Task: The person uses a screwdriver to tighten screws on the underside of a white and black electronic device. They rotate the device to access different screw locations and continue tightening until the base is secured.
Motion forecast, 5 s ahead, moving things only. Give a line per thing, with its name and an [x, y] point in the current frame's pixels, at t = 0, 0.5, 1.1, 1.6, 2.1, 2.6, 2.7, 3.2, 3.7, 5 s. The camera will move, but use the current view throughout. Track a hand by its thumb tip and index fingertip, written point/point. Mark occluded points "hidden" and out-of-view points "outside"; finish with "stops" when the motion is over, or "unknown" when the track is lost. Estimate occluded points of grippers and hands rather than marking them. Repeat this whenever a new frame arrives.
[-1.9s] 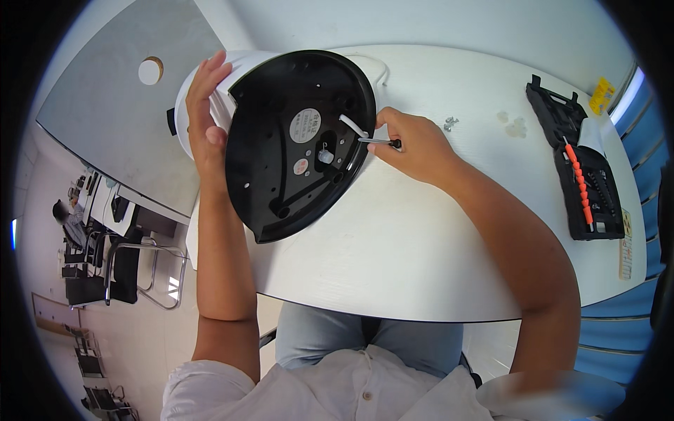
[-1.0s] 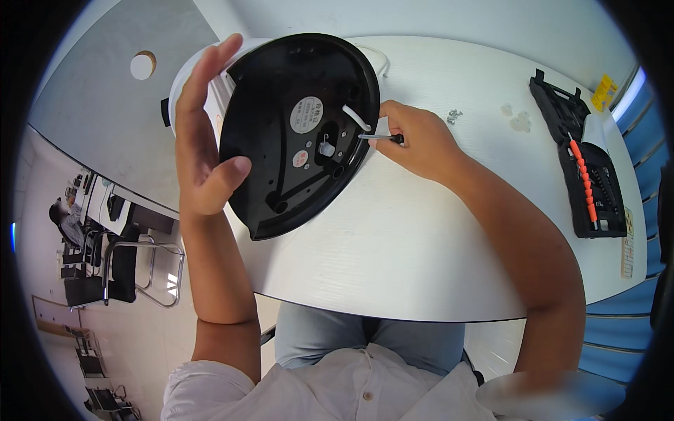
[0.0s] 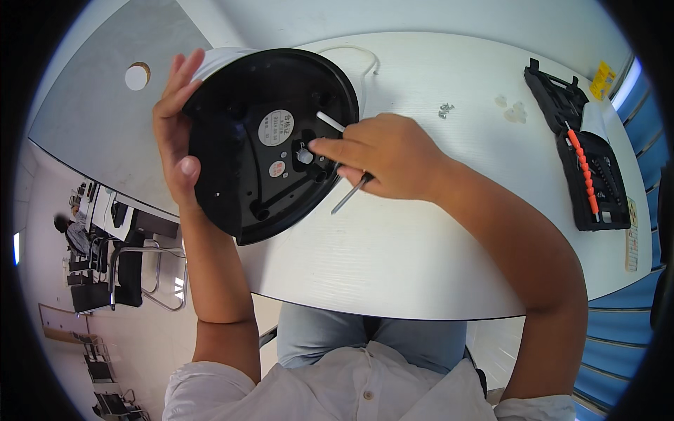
white appliance with black base: [268, 137] [266, 138] [266, 137] [240, 144] [243, 152] [242, 145] [240, 138] [216, 139] [220, 138] [242, 138]
black-handled screwdriver: [364, 180] [357, 178] [351, 187] [329, 239] [477, 379] [407, 355] [346, 285] [352, 162] [341, 184] [344, 171]
left hand: [193, 144]/[201, 59] [194, 131]/[205, 59] [195, 155]/[201, 76] [204, 158]/[209, 72] [207, 175]/[207, 70] [203, 158]/[210, 71] [209, 157]/[217, 71] [227, 155]/[229, 78] [219, 158]/[222, 77] [208, 153]/[221, 75]
right hand: [343, 171]/[323, 147] [337, 191]/[304, 140] [341, 192]/[317, 154] [385, 264]/[341, 253] [482, 323]/[459, 340] [447, 348]/[391, 361] [400, 313]/[331, 294] [354, 179]/[352, 164] [354, 199]/[348, 184] [349, 186]/[354, 184]

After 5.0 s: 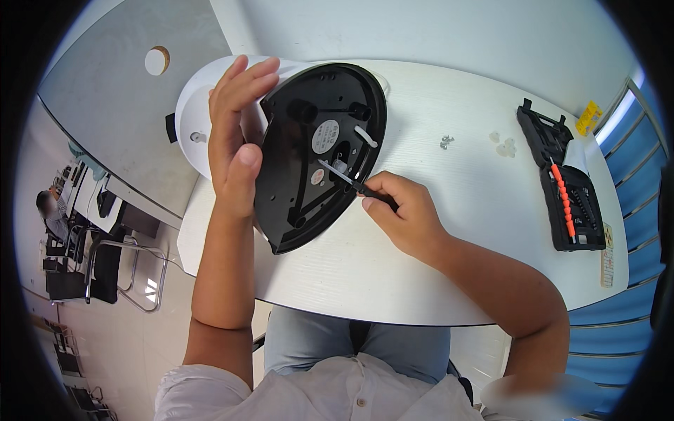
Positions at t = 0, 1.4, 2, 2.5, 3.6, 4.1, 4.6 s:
white appliance with black base: [291, 143] [277, 143] [223, 141] [222, 140] [224, 141] hidden hidden
black-handled screwdriver: [360, 187] [366, 182] [381, 176] [379, 178] [373, 192] [374, 186] [373, 194]
left hand: [260, 152]/[274, 78] [266, 152]/[279, 78] [295, 152]/[299, 85] stops
right hand: [364, 202]/[368, 200] [368, 198]/[370, 185] [390, 192]/[384, 187] [387, 194]/[381, 188] [386, 206]/[381, 194] [392, 204]/[385, 192] [389, 202]/[383, 199]

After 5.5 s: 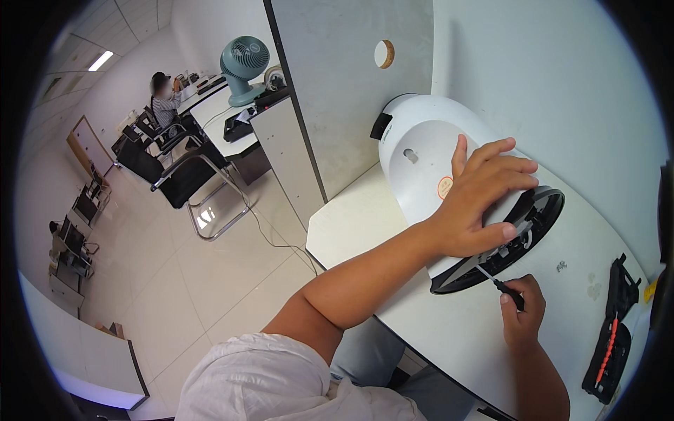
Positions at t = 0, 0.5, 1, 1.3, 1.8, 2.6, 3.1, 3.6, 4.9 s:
white appliance with black base: [457, 185] [457, 185] [457, 185] [457, 185] [456, 184] [457, 184] [455, 183] hidden [506, 225]
black-handled screwdriver: [499, 285] [500, 285] [497, 288] [505, 281] [510, 278] [504, 283] [504, 281] [518, 276] [510, 272]
right hand: [504, 297]/[509, 290] [506, 297]/[509, 292] [504, 298]/[506, 295] [509, 294]/[512, 289] [514, 287]/[512, 284] [511, 295]/[509, 290] [507, 294]/[509, 287] [508, 292]/[513, 283] [514, 276]/[512, 281]

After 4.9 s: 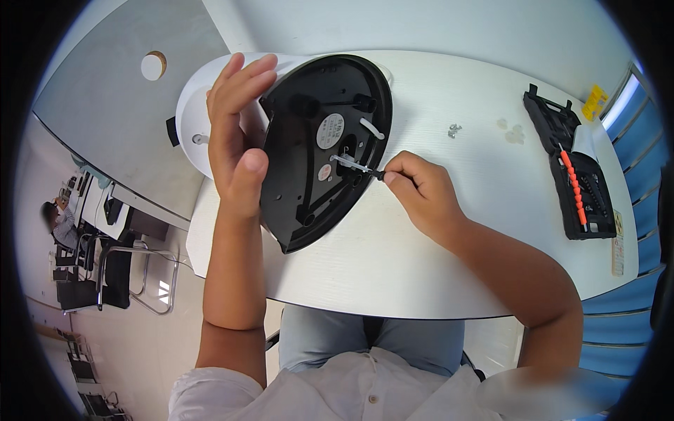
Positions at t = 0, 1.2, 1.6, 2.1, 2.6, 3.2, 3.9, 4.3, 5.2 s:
white appliance with black base: [295, 141] hidden [293, 141] [276, 142] [256, 146] [250, 139] [273, 141] stops
black-handled screwdriver: [378, 175] [377, 177] [377, 176] [381, 182] [392, 174] [394, 173] [390, 178] [391, 174] [393, 168]
right hand: [385, 177]/[388, 183] [384, 184]/[390, 186] [384, 184]/[391, 182] [394, 201]/[395, 186] [402, 183]/[409, 183] [411, 184]/[396, 187] [399, 186]/[395, 204] [395, 189]/[407, 192] [400, 184]/[410, 173]

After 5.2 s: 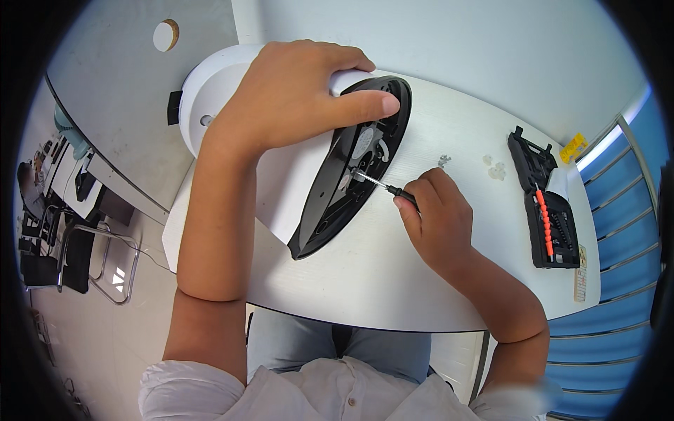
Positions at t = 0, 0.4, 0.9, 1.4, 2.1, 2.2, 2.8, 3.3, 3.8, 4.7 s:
right hand: [397, 204]/[410, 197] [397, 206]/[411, 204] [397, 204]/[412, 200] [399, 201]/[410, 202] [402, 202]/[414, 201] [401, 200]/[413, 201] [401, 203]/[412, 198] [401, 203]/[413, 200] [403, 201]/[414, 194] [410, 208]/[414, 202]

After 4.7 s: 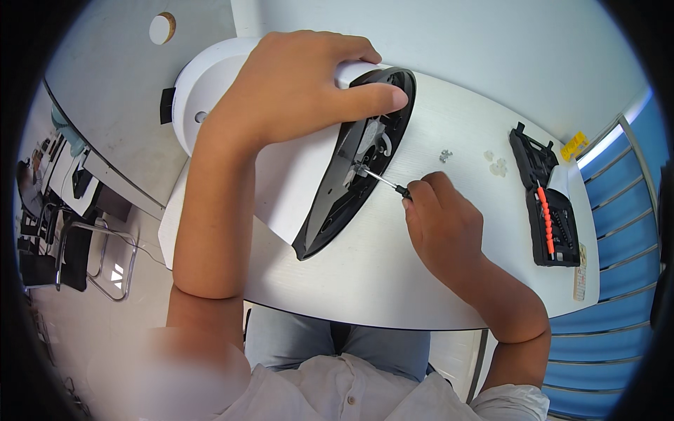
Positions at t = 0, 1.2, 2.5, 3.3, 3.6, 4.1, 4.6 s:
black-handled screwdriver: [400, 189] [401, 187] [396, 189] [401, 173] [389, 159] [382, 160] [378, 162]
right hand: [411, 203]/[415, 197] [404, 200]/[416, 193] [396, 200]/[404, 202] [382, 187]/[387, 183] [364, 172]/[373, 172] [359, 171]/[368, 173] [358, 174]/[363, 166]

